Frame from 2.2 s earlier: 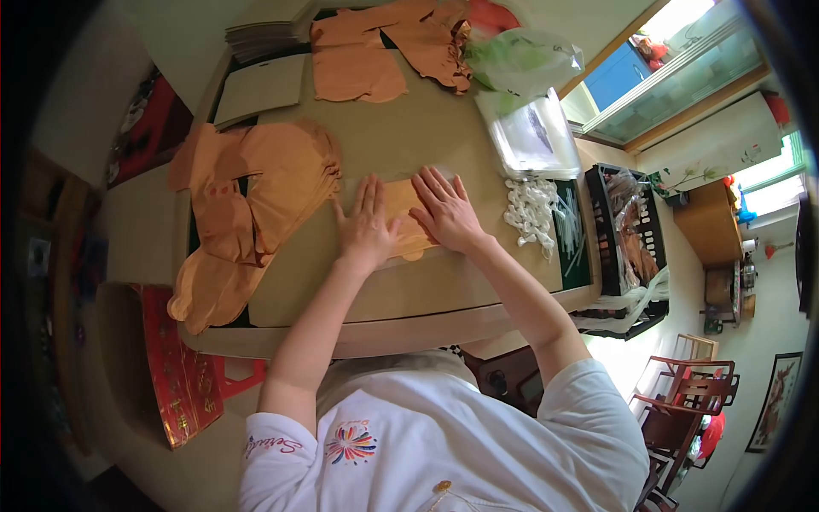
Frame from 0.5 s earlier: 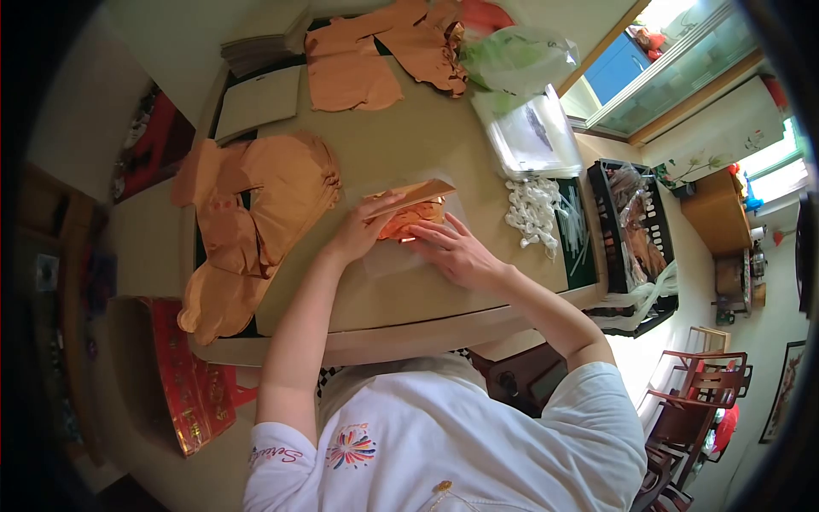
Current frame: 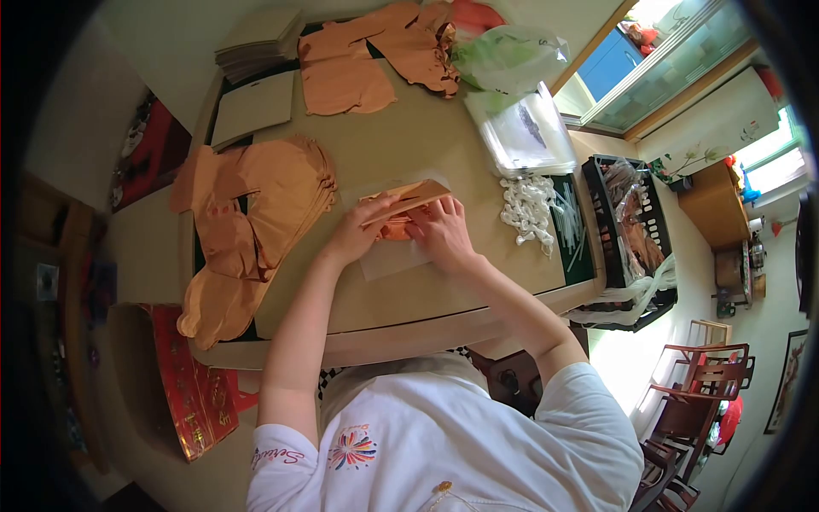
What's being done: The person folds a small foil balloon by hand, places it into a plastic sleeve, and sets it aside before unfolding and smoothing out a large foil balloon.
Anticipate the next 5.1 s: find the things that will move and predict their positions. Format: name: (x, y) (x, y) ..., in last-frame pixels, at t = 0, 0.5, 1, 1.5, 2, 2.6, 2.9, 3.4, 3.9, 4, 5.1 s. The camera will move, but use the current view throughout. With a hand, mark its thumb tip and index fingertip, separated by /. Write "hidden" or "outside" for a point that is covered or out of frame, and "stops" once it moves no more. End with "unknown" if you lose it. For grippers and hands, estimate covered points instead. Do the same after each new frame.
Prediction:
small folded copper foil balloon: (404, 207) (411, 209) (410, 206) (415, 218) (409, 228) (419, 239) (418, 242) (418, 242) (418, 242) (418, 242) (487, 261)
cardboard backing card: (394, 256) (394, 256) (394, 256) (394, 256) (394, 256) (394, 256) (394, 256) (394, 256) (394, 256) (394, 256) (499, 225)
clear plastic sleeve with printed warning: hidden hidden hidden hidden hidden hidden hidden (522, 129) (380, 150) (385, 152) (400, 185)
left hand: (386, 217)/(396, 202) (388, 221)/(398, 198) (388, 219)/(400, 200) (388, 228)/(404, 210) (397, 219)/(400, 195) (408, 239)/(393, 206) (409, 248)/(397, 212) (411, 248)/(397, 211) (411, 248)/(395, 212) (412, 248)/(396, 210) (396, 222)/(398, 212)
right hand: (413, 224)/(408, 208) (523, 244)/(524, 240) (404, 237)/(401, 218) (449, 271)/(434, 251) (405, 207)/(404, 180) (407, 190)/(407, 185) (505, 139)/(522, 132) (530, 132)/(525, 126) (437, 169)/(438, 162) (455, 198)/(462, 196) (510, 254)/(522, 235)

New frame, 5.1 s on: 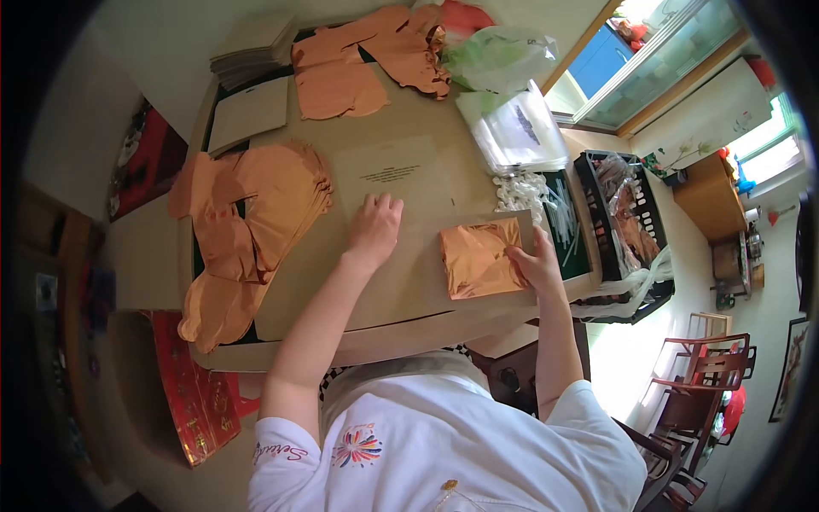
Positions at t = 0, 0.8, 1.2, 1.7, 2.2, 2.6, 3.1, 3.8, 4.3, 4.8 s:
small folded copper foil balloon: (482, 257) (479, 257) (483, 260) (424, 267) (422, 272) (422, 269) (411, 261) (405, 265) stops
cardboard backing card: (493, 221) (493, 219) (496, 220) (387, 310) (386, 315) (388, 314) (379, 304) (385, 311) (388, 311) (398, 312)
left hand: (391, 222)/(393, 212) (384, 219)/(387, 201) (384, 212)/(387, 202) (403, 230)/(399, 225) (401, 229)/(403, 227) (403, 241)/(406, 235) (359, 247)/(363, 237) (368, 278)/(369, 265) (369, 286)/(376, 271) (381, 283)/(378, 265)
right hand: (505, 249)/(516, 230) (503, 247)/(518, 217) (505, 251)/(522, 220) (445, 252)/(467, 219) (446, 255)/(459, 229) (444, 249)/(458, 221) (410, 296)/(395, 268) (408, 276)/(389, 259) (401, 276)/(385, 259) (411, 266)/(393, 248)

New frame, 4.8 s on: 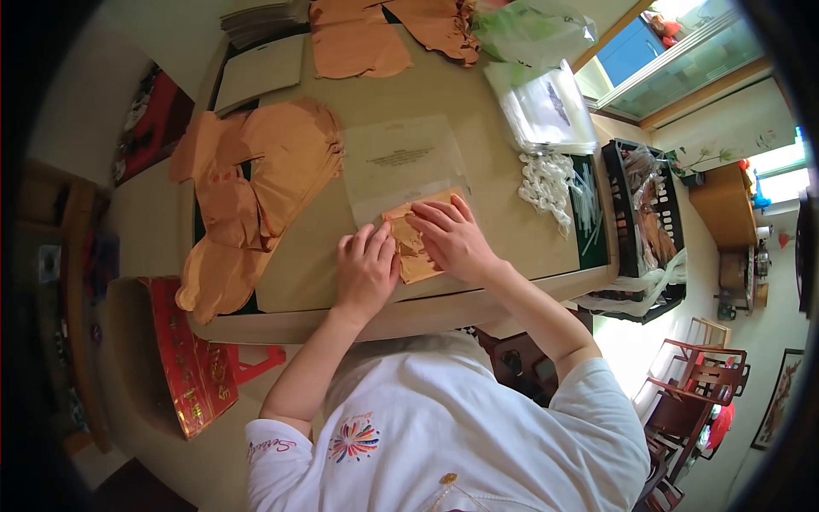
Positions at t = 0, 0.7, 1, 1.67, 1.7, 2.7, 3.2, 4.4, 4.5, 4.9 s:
small folded copper foil balloon: (420, 238) (422, 232) (420, 231) (431, 232) (431, 232) (432, 233) (427, 235) (435, 236) stops
cardboard backing card: (409, 289) (434, 282) (434, 283) (441, 276) (441, 277) (441, 280) (439, 282) (446, 275) stops
left hand: (394, 257)/(392, 237) (419, 248)/(409, 216) (418, 250)/(410, 218) (415, 251)/(411, 217) (415, 251)/(411, 217) (422, 251)/(423, 221) (421, 259)/(422, 223) stops
right hand: (427, 241)/(410, 221) (433, 236)/(422, 210) (425, 240)/(414, 209) (456, 214)/(453, 187) (456, 214)/(454, 187) (447, 228)/(446, 197) (443, 239)/(442, 200) (505, 266)/(501, 247) (502, 269)/(496, 258) (505, 267)/(504, 246)

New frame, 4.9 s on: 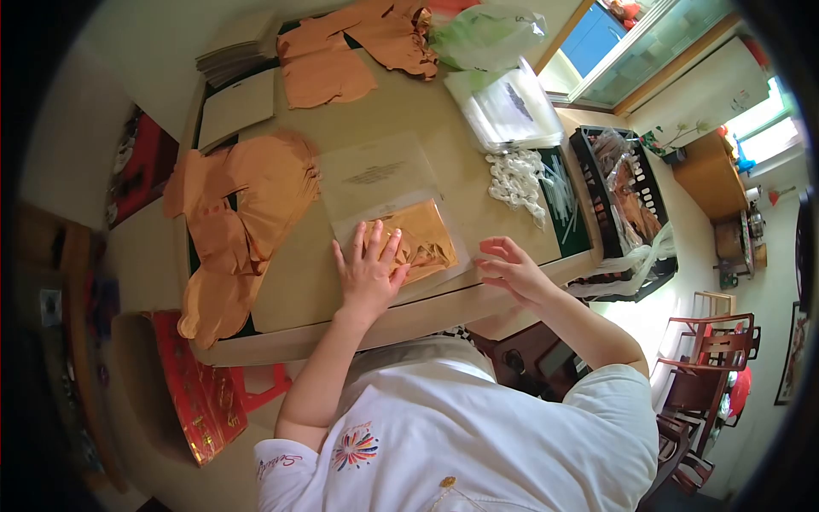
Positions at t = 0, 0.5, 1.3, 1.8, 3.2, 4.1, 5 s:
small folded copper foil balloon: (413, 241) (414, 244) (406, 242) (390, 229) (377, 221) (384, 219) (383, 214)
cardboard backing card: (427, 278) (428, 279) (400, 286) (345, 240) stops
clear plastic sleeve with printed warning: (379, 183) (379, 183) (379, 183) (379, 178) (370, 183) (378, 229) (377, 221)
left hand: (403, 267)/(396, 232) (402, 268)/(396, 233) (385, 252)/(368, 215) (354, 215)/(366, 203) (390, 225)/(388, 212) (422, 304)/(419, 292) (407, 303)/(409, 278)
right hand: (481, 263)/(480, 244) (472, 262)/(467, 235) (438, 276)/(413, 257) (438, 264)/(408, 243) (419, 246)/(395, 232) (412, 262)/(405, 256) (491, 226)/(493, 220)

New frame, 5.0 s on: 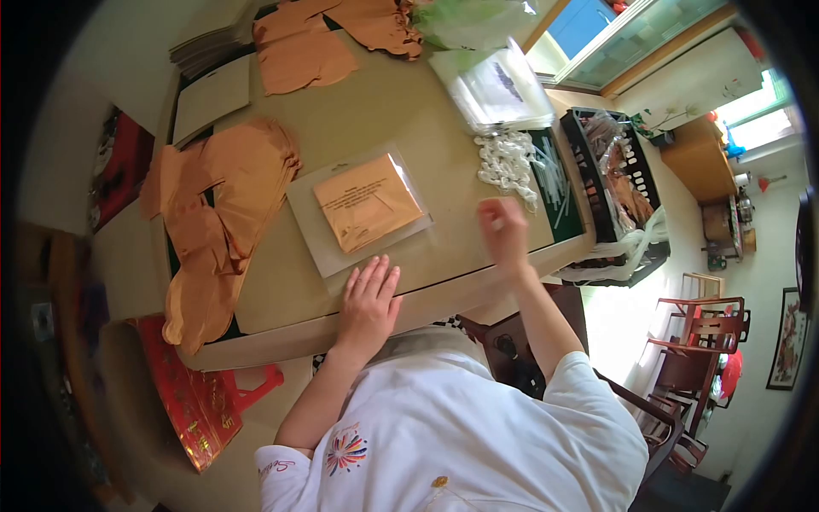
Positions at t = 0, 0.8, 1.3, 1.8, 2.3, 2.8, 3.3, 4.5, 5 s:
small folded copper foil balloon: (367, 202) (368, 201) (369, 196) (370, 189) (368, 181) (364, 202) (359, 209) stops
cardboard backing card: (322, 233) (310, 215) (379, 237) (376, 236) (360, 227) (305, 221) (301, 238) stops
white ribbon bundle: hidden (489, 215) (489, 215) (477, 210) (405, 168) hidden hidden hidden hidden
clear plastic straw: hidden hidden (558, 202) hidden hidden hidden (421, 226) (400, 262) (430, 239)
left hand: (396, 295)/(397, 270) (361, 240)/(366, 220) (355, 218)/(360, 204) (350, 207)/(357, 199) (343, 187)/(354, 183) (352, 237)/(355, 226) (368, 255)/(378, 230) (347, 282)/(332, 251) (341, 261)/(342, 245)
right hand: (482, 212)/(483, 206) (512, 212)/(517, 202) (560, 207)/(564, 209) (488, 225)/(493, 218) (410, 206)/(409, 170) (426, 272)/(438, 265) (421, 232)/(436, 237) (411, 279)/(426, 280) (438, 256)/(451, 262)

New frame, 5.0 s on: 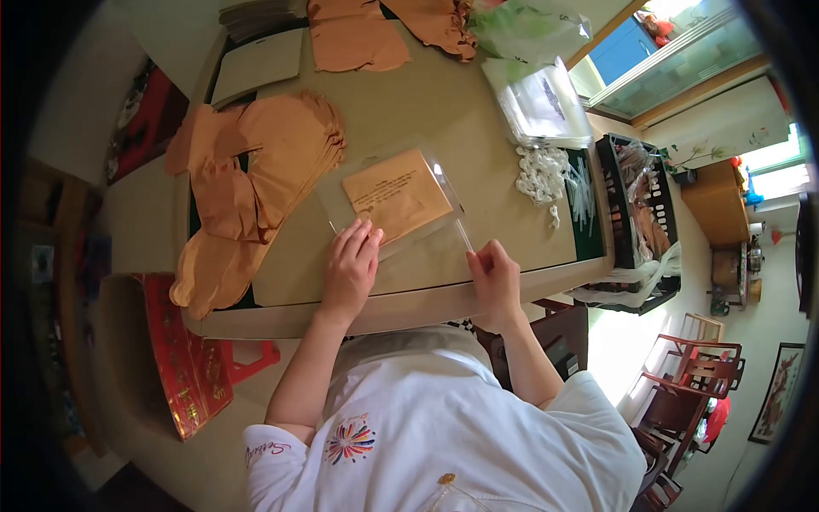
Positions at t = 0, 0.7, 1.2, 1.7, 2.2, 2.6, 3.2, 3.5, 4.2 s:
clear plastic straw: (465, 238) (400, 236) (375, 271) (369, 266) (368, 254) (365, 254) (364, 252) (364, 273) (372, 271)
left hand: (374, 246)/(378, 230) (377, 262)/(377, 242) (370, 286)/(368, 285) (370, 282)/(362, 304) (363, 266)/(350, 281) (361, 269)/(347, 284) (355, 266)/(336, 268) (361, 288)/(347, 304) (380, 287)/(368, 312)
right hand: (471, 256)/(482, 264) (409, 264)/(414, 260) (385, 192)/(381, 183) (384, 193)/(380, 182) (384, 194)/(381, 182) (384, 192)/(381, 181) (384, 195)/(381, 182) (383, 194)/(380, 181) (371, 225)/(378, 213)

